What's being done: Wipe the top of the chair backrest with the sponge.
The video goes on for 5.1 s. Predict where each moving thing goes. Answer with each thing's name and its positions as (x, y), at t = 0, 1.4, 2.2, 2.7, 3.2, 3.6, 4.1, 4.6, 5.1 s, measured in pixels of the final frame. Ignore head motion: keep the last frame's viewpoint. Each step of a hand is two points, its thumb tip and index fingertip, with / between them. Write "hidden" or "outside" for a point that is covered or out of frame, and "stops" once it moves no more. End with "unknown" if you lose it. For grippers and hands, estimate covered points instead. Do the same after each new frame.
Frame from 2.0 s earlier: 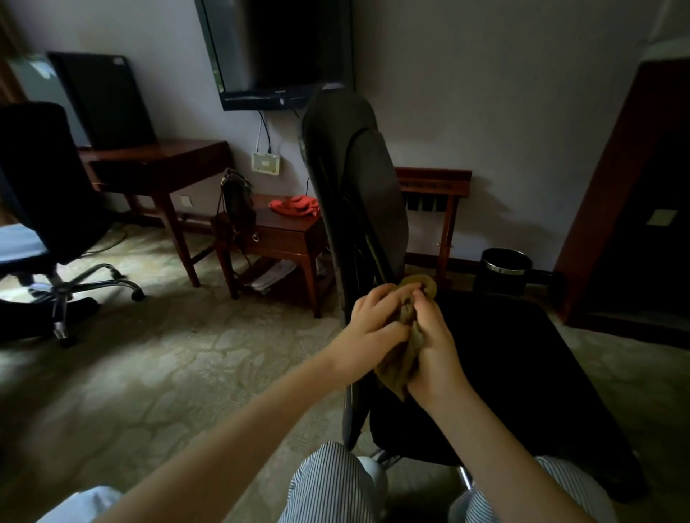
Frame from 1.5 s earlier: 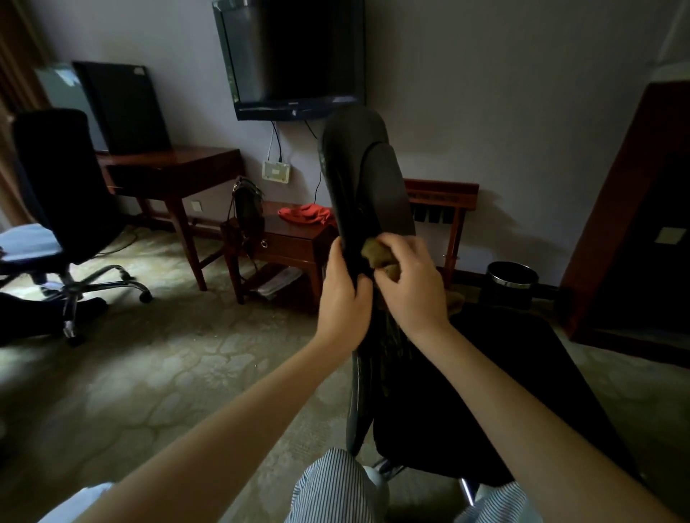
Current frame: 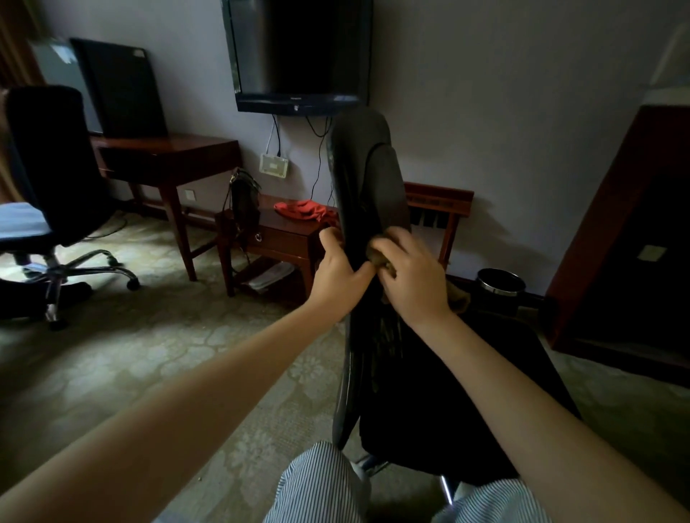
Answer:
olive-yellow cleaning cloth (sponge): (379, 257) (440, 318) (425, 313) (447, 374) (432, 353) (424, 364) (448, 422) (423, 359) (422, 381)
black office chair with chalk-marked backrest: (399, 313) (402, 326) (404, 335) (411, 336) (404, 334) stops
left hand: (370, 260)/(348, 240) (376, 296)/(359, 256) (381, 307)/(355, 257) (383, 315)/(356, 262) (384, 324)/(352, 263) (379, 325)/(353, 266) (379, 338)/(354, 277) stops
right hand: (384, 260)/(374, 242) (398, 324)/(390, 294) (411, 312)/(403, 292) (395, 366)/(387, 346) (409, 348)/(402, 327) (395, 362)/(389, 338) (414, 427)/(406, 411) (419, 368)/(414, 347) (422, 388)/(423, 365)

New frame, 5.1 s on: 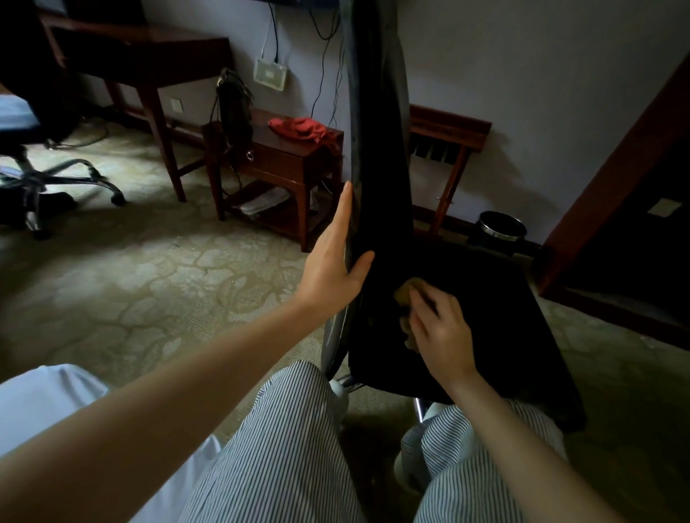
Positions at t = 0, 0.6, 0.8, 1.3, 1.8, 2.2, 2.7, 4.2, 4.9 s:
olive-yellow cleaning cloth (sponge): (411, 305) (396, 348) (419, 308) (390, 355) (407, 304) (425, 335) (437, 314) (383, 327) (362, 306)
left hand: (371, 254)/(344, 183) (370, 252)/(346, 179) (371, 253)/(346, 182) (372, 253)/(344, 185) (370, 253)/(344, 183) (368, 252)/(338, 186) (370, 253)/(340, 189) (359, 250)/(334, 181) (365, 299)/(349, 276)
right hand: (410, 313)/(414, 289) (396, 349)/(394, 333) (430, 304)/(432, 283) (395, 344)/(392, 324) (375, 289)/(377, 259) (383, 322)/(369, 310) (394, 309)/(382, 287) (382, 335)/(372, 312) (373, 267)/(357, 256)

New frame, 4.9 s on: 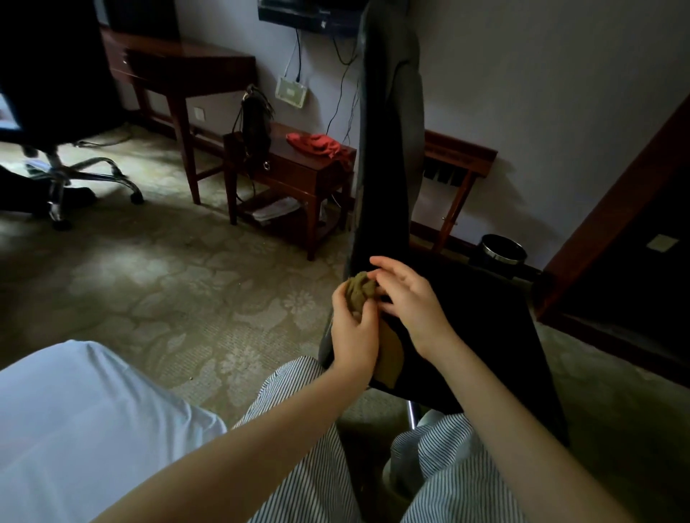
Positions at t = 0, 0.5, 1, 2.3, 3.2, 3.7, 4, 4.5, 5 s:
olive-yellow cleaning cloth (sponge): (367, 302) (366, 188) (347, 296) (331, 324) (317, 320) (327, 346) (334, 331) (312, 265) (324, 245)
black office chair with chalk-marked backrest: (404, 264) (399, 254) (396, 245) (384, 244) (378, 243) (371, 241) (370, 241) (389, 231) (397, 235)
left hand: (370, 297)/(356, 276) (377, 185)/(361, 163) (349, 280)/(340, 269) (333, 320)/(323, 300) (322, 317)/(312, 302) (308, 333)/(309, 331) (315, 319)/(311, 315) (322, 268)/(304, 250) (329, 250)/(331, 241)
right hand: (379, 267)/(366, 257) (387, 208)/(394, 169) (383, 239)/(369, 183) (359, 253)/(332, 233) (348, 275)/(325, 251) (348, 265)/(325, 249) (345, 264)/(319, 246) (376, 269)/(349, 241) (365, 269)/(345, 240)

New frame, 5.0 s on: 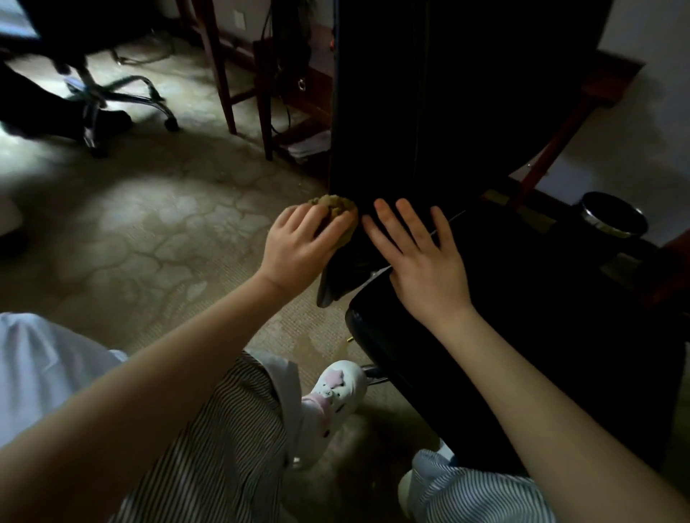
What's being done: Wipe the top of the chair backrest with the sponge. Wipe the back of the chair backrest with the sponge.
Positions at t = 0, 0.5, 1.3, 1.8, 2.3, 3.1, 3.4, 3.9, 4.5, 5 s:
olive-yellow cleaning cloth (sponge): (334, 213) (329, 273) (330, 259) (335, 246) (306, 270) (318, 235) (306, 284) (338, 386) hidden hidden
black office chair with chalk-marked backrest: (464, 205) (449, 224) (457, 219) (457, 214) (462, 211) (470, 207) (454, 235) (520, 305) hidden hidden
left hand: (343, 222)/(348, 207) (327, 278)/(334, 269) (330, 266)/(340, 258) (341, 246)/(347, 222) (321, 266)/(329, 241) (330, 176)/(345, 169) (335, 227)/(352, 216) (430, 336)/(440, 318) unknown
right hand: (400, 254)/(371, 207) (400, 261)/(373, 219) (400, 270)/(377, 223) (394, 279)/(379, 228) (393, 288)/(381, 241) (376, 280)/(374, 230) (371, 262)/(371, 178) (523, 410)/(549, 281) unknown

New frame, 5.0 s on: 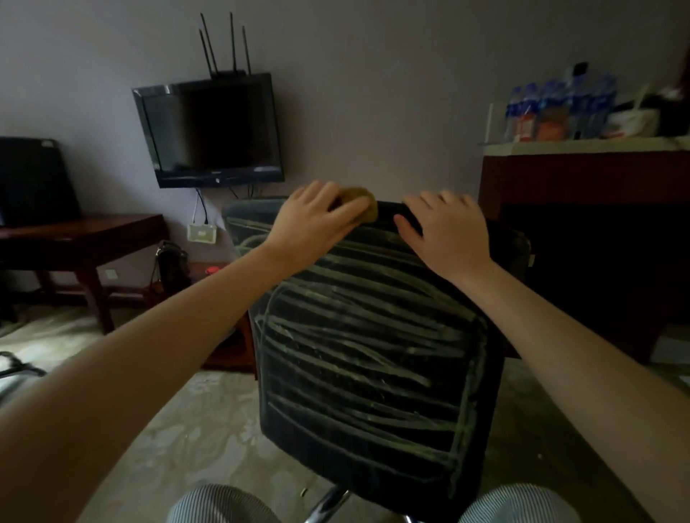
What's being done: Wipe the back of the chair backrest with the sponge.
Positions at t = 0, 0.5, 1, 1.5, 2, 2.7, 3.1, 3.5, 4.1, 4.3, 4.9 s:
olive-yellow cleaning cloth (sponge): (354, 205) (395, 251) (403, 239) (379, 215) (349, 230) (319, 227) (319, 267) (269, 222) (275, 251) (299, 233) (275, 239)
black office chair with chalk-marked backrest: (372, 345) (394, 332) (395, 329) (394, 317) (395, 314) (394, 309) (394, 307) (391, 308) (392, 306) (389, 307) (382, 309)
left hand: (354, 216)/(362, 192) (386, 252)/(409, 249) (397, 248)/(420, 236) (369, 215)/(385, 207) (343, 222)/(354, 218) (319, 223)/(319, 213) (321, 266)/(323, 257) (266, 209)/(261, 208) (251, 225)/(250, 217) (298, 226)/(292, 212) (276, 232)/(274, 226)
right hand: (399, 210)/(413, 207) (471, 210)/(469, 199) (493, 207)/(490, 199) (410, 211)/(411, 190) (410, 210)/(414, 192) (415, 211)/(418, 192) (417, 211)/(420, 192) (416, 210)/(419, 191) (416, 212)/(417, 192) (415, 209)/(416, 191) (391, 212)/(390, 193)

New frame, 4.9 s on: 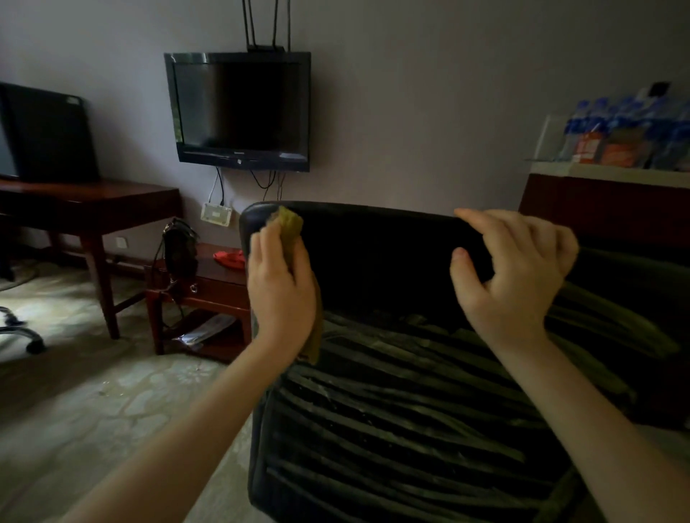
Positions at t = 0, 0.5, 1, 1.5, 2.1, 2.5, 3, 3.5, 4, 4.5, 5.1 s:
olive-yellow cleaning cloth (sponge): (293, 248) (370, 234) (444, 241) (430, 238) (622, 307) (526, 267) (473, 308) (452, 323) (447, 322) (568, 261) (544, 351)
black office chair with chalk-marked backrest: (431, 372) (430, 371) (431, 378) (426, 394) (436, 400) (432, 392) (419, 382) (418, 379) (426, 384) (418, 381) (414, 386)
left hand: (296, 240)/(293, 230) (371, 236)/(364, 209) (451, 248)/(446, 218) (438, 234)/(424, 207) (630, 340)/(672, 301) (510, 270)/(573, 253) (457, 300)/(508, 299) (435, 318)/(482, 317) (433, 322)/(475, 309) (559, 278)/(611, 246) (547, 360)/(617, 349)
right hand: (464, 236)/(463, 208) (437, 248)/(434, 195) (491, 271)/(492, 228) (645, 297)/(618, 254) outside/(661, 282) (586, 360)/(630, 304) (515, 383)/(580, 326) (522, 374)/(609, 321) (515, 384)/(580, 329) (626, 348)/outside outside

